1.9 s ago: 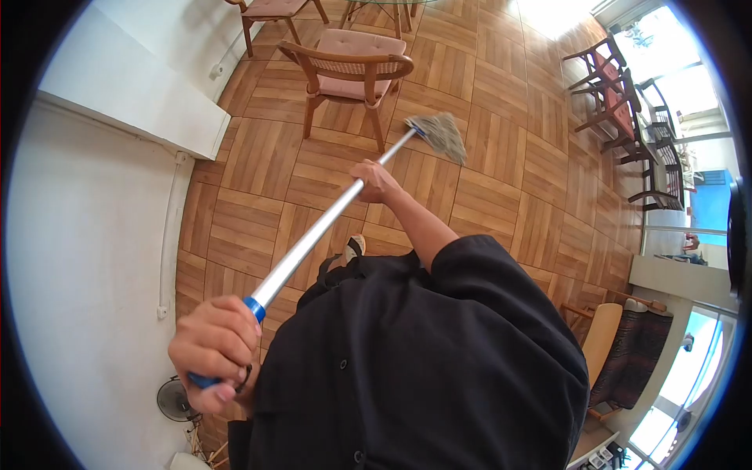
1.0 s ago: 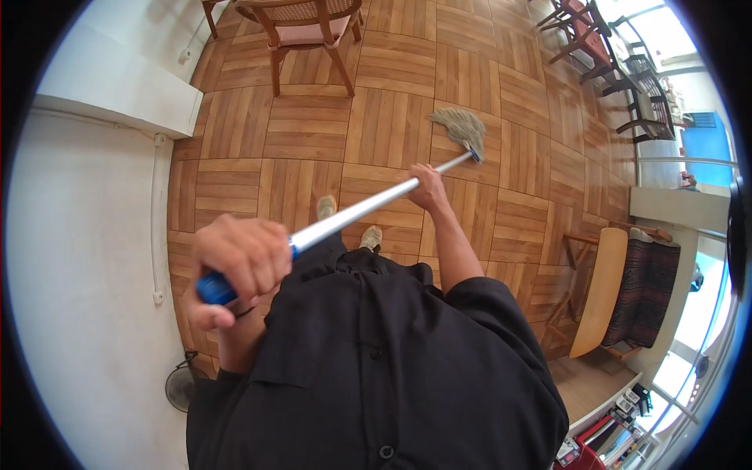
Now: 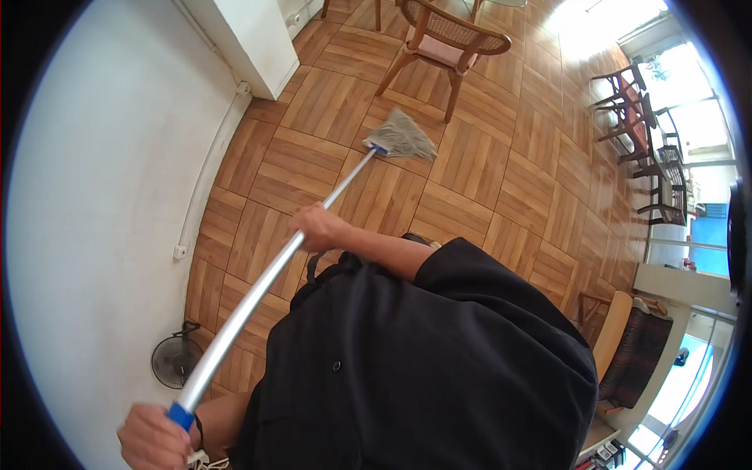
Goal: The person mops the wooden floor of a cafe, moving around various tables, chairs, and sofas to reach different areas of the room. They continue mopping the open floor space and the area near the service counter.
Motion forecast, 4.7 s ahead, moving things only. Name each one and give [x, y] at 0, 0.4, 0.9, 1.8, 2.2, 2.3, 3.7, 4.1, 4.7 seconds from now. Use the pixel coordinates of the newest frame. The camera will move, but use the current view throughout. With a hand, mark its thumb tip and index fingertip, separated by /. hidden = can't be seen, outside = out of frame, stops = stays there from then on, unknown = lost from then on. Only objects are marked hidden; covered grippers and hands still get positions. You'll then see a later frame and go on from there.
string mop with silver and blue handle: [295, 243] [265, 250] [362, 111] [259, 240] [281, 204] [304, 165] [209, 308] [203, 168] [254, 62]
left hand: outside/[173, 465] outside/[166, 454] [284, 194]/[280, 176] [171, 404]/[174, 389] [196, 360]/[197, 341] [223, 288]/[226, 268] outside [115, 297]/[128, 292] [207, 95]/[208, 94]
right hand: [290, 242]/[306, 236] [274, 249]/[288, 244] [374, 119]/[378, 115] [278, 238]/[279, 233] [311, 206]/[303, 202] [329, 170]/[325, 166] [250, 298]/[247, 294] [257, 162]/[252, 147] [273, 79]/[278, 66]

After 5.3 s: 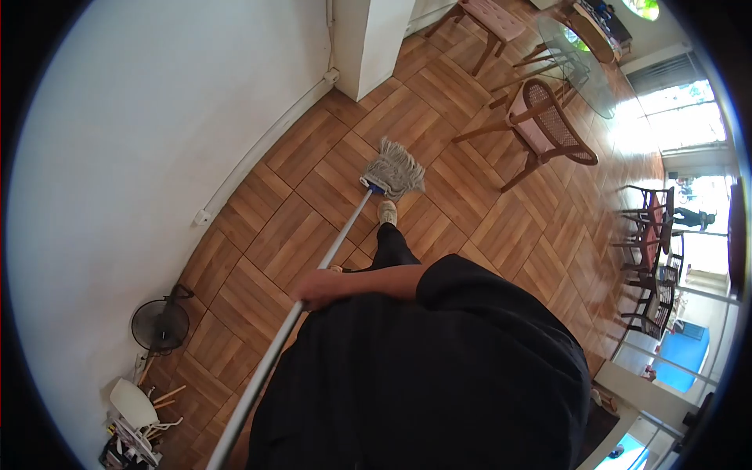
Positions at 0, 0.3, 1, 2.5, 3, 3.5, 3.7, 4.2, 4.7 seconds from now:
string mop with silver and blue handle: [297, 310] [328, 241] [429, 106] [403, 66] [386, 31] outside outside outside [409, 4]
left hand: outside outside/[195, 469] [393, 152]/[393, 160] [298, 70]/[321, 100] outside outside outside outside outside
right hand: [306, 303]/[307, 296] [337, 242]/[333, 239] [393, 147]/[400, 120] [386, 99]/[385, 90] [358, 77]/[367, 79] [437, 18]/[443, 21] [465, 14]/[468, 12] [463, 12]/[463, 8] [385, 53]/[384, 48]

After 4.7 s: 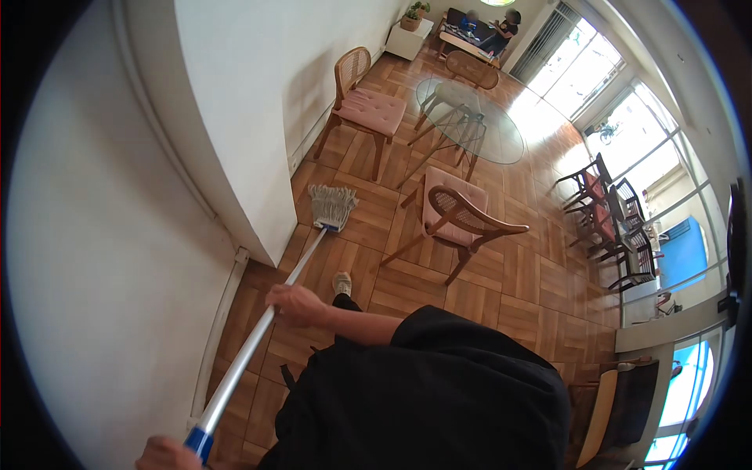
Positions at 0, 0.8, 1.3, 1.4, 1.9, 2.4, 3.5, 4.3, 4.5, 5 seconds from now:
string mop with silver and blue handle: [269, 315] [302, 369] outside outside outside outside hidden outside outside outside
right hand: [277, 312]/[274, 307] [297, 350]/[298, 347] [238, 447]/[245, 444] outside outside [244, 458]/[247, 452] outside outside outside outside

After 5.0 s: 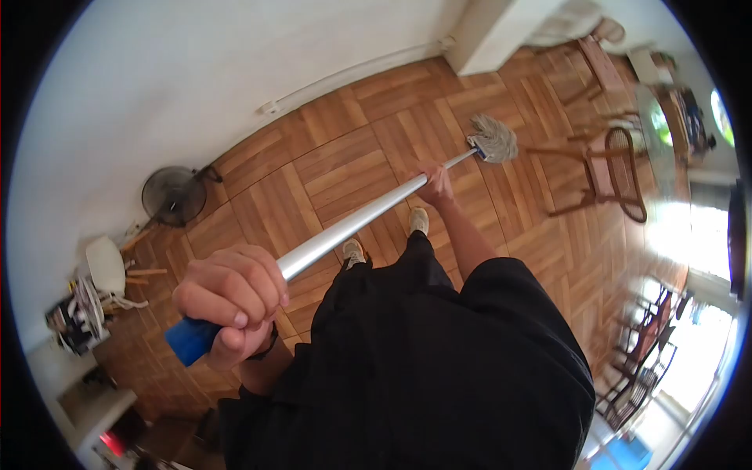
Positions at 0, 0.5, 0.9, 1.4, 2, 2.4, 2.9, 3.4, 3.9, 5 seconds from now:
string mop with silver and blue handle: [409, 188] [203, 324] [241, 359] [477, 324] [471, 365] [277, 407] [265, 446] [426, 436] [514, 432] outside
left hand: [238, 349]/[237, 322] outside outside outside outside outside outside outside outside outside
right hand: [413, 173]/[421, 177] [237, 287]/[237, 285] [265, 324]/[264, 320] [437, 285]/[438, 278] [472, 298]/[474, 302] [296, 333]/[300, 336] [272, 396]/[273, 395] [401, 385]/[403, 382] [506, 379]/[508, 382] [342, 462]/[340, 461]

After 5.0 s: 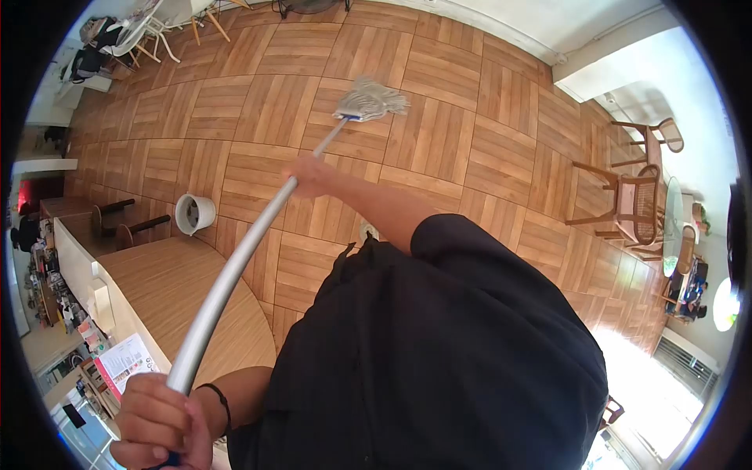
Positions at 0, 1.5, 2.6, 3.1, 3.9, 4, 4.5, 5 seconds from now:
string mop with silver and blue handle: [286, 192] [506, 319] [408, 397] [529, 407] [398, 446] [371, 459] outside outside
left hand: outside/[152, 446] [467, 455]/[455, 445] outside outside outside outside outside outside
right hand: [291, 191]/[294, 184] [484, 274]/[487, 275] [383, 348]/[386, 342] [517, 360]/[521, 360] [422, 373]/[427, 374] [390, 386]/[395, 388] [326, 438]/[327, 436] [417, 439]/[419, 437]

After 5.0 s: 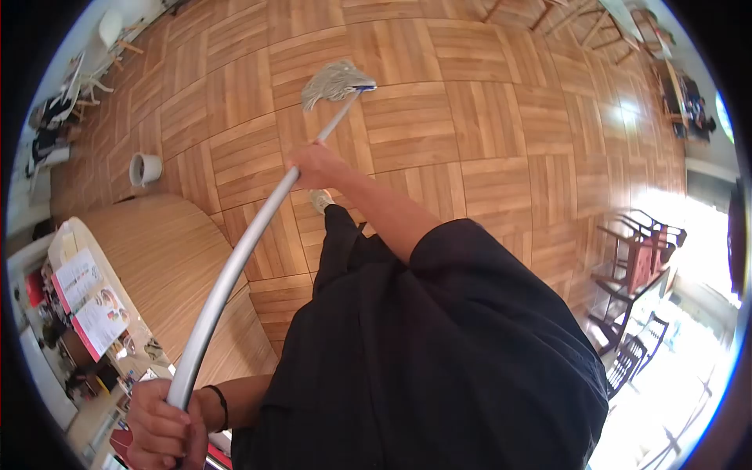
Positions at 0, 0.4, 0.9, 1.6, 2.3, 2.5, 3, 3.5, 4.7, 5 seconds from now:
string mop with silver and blue handle: [288, 182] [479, 198] [384, 251] [186, 364] [314, 347] [391, 329] [412, 347] [244, 402] [398, 411] [507, 352]
left hand: outside/[166, 455] [373, 373]/[362, 339] [255, 398]/[254, 386] outside outside outside [313, 467]/[314, 456] outside outside/[499, 469] [608, 371]/[602, 375]
right hand: [295, 181]/[296, 173] [459, 176]/[461, 174] [414, 211]/[420, 211] [209, 325]/[207, 319] [310, 312]/[312, 305] [374, 276]/[377, 270] [429, 282]/[430, 281] [272, 344]/[274, 341] [374, 361]/[365, 357] [459, 316]/[450, 315]

